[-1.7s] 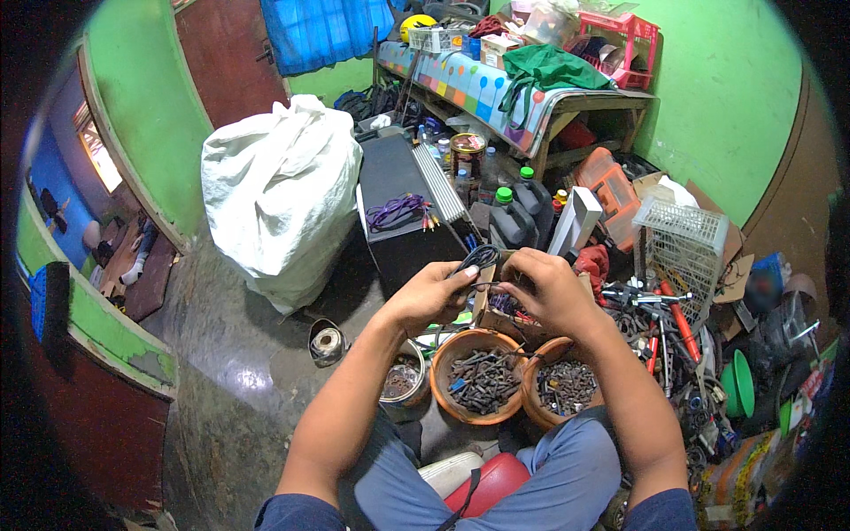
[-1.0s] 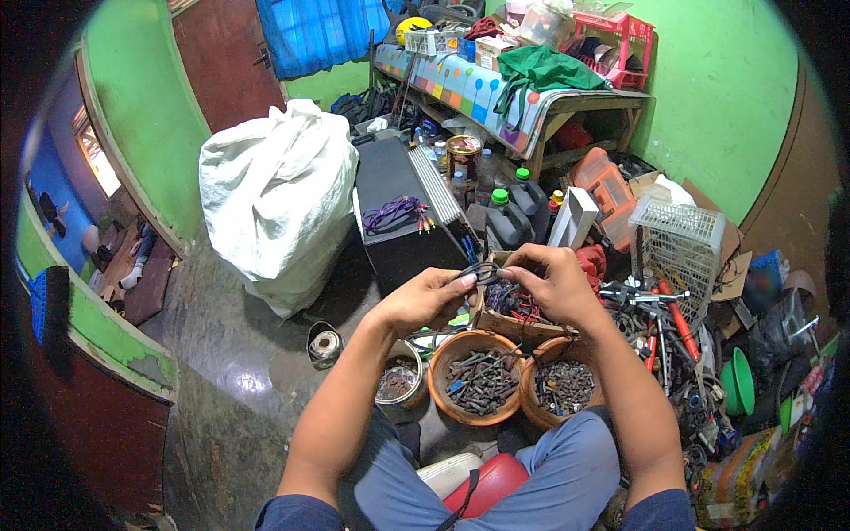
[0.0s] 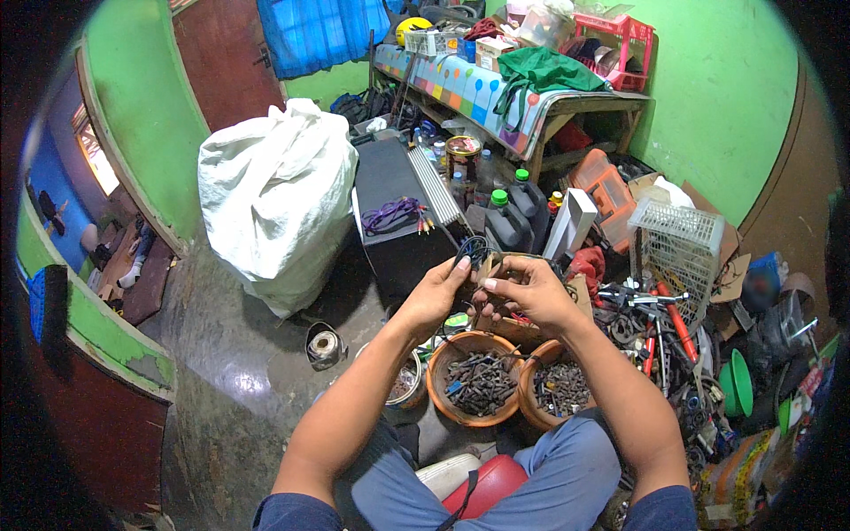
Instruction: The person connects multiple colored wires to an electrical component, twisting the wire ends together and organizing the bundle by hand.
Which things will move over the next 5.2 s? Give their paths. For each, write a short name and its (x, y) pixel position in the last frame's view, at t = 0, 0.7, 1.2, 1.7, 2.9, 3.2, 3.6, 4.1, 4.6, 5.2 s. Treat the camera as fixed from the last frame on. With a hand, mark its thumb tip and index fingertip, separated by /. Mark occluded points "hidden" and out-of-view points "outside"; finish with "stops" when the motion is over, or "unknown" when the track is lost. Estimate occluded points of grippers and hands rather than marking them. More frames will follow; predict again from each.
black coiled cable: (471, 255) (483, 267) (482, 274) (477, 278) (657, 213) (579, 226) (514, 237) (499, 242) (495, 244) (485, 252)
left hand: (467, 258)/(480, 276) (480, 275)/(480, 302) (476, 277)/(473, 312) (472, 267)/(457, 296) (378, 254)/(373, 253) (422, 288)/(412, 263) (491, 272)/(490, 275) (459, 247)/(469, 251) (483, 263)/(487, 263) (474, 261)/(475, 261)
right hand: (487, 283)/(486, 285) (499, 278)/(504, 236) (499, 293)/(491, 276) (486, 306)/(482, 274) (648, 222)/(632, 233) (583, 239)/(577, 254) (524, 248)/(527, 266) (509, 255)/(509, 270) (504, 262)/(502, 279) (496, 271)/(493, 271)

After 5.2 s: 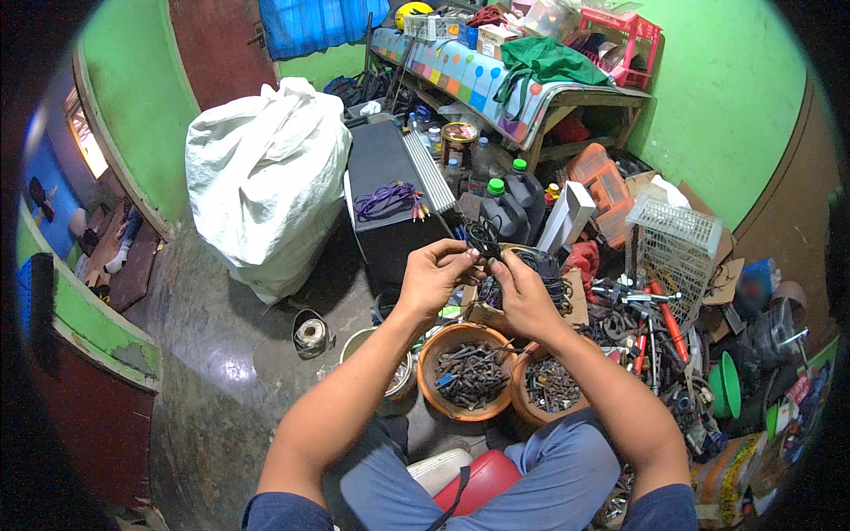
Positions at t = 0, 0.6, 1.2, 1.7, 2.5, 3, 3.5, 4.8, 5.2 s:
black coiled cable: (485, 243) (466, 267) (448, 298) (520, 229) (494, 242) (459, 273) (453, 287) (533, 221) (478, 250)
left hand: (473, 252)/(474, 252) (452, 232)/(466, 235) (405, 218)/(405, 266) (495, 267)/(497, 266) (494, 263)/(468, 219) (423, 229)/(447, 215) (442, 220)/(448, 266) (485, 277)/(480, 283) (446, 238)/(455, 260)
right hand: (496, 263)/(492, 263) (469, 287)/(473, 290) (450, 318)/(460, 307) (515, 245)/(498, 257) (488, 269)/(478, 262) (461, 312)/(454, 319) (458, 310)/(451, 319) (528, 243)/(521, 248) (499, 273)/(504, 264)

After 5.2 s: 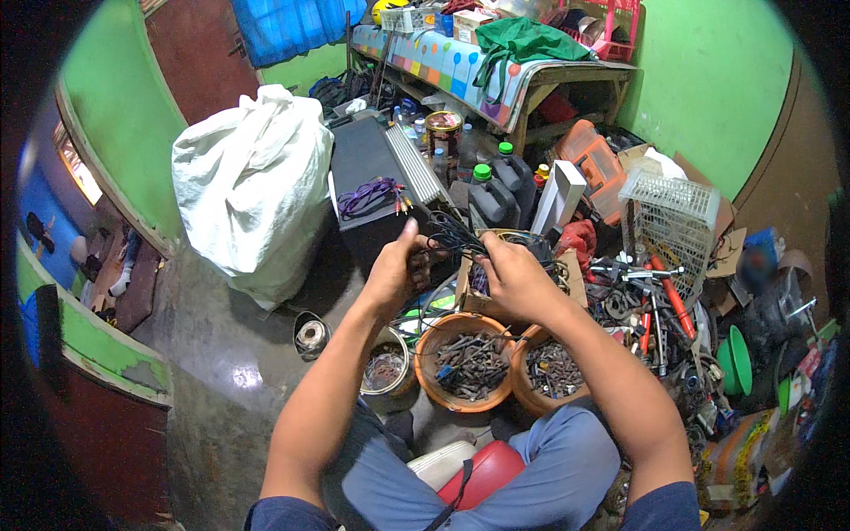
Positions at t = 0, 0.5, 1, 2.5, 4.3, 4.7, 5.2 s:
black coiled cable: (458, 239) (452, 251) (444, 261) (468, 229) (424, 284) (474, 271) (481, 269)
left hand: (424, 229)/(436, 251) (444, 247)/(444, 265) (437, 222)/(447, 238) (442, 235)/(447, 233) (357, 213)/(378, 248) (464, 270)/(467, 262) (472, 277)/(468, 276)
right hand: (483, 261)/(487, 251) (477, 267)/(481, 258) (456, 280)/(460, 278) (471, 254)/(467, 252) (430, 302)/(438, 288) (494, 291)/(490, 271) (493, 280)/(504, 271)

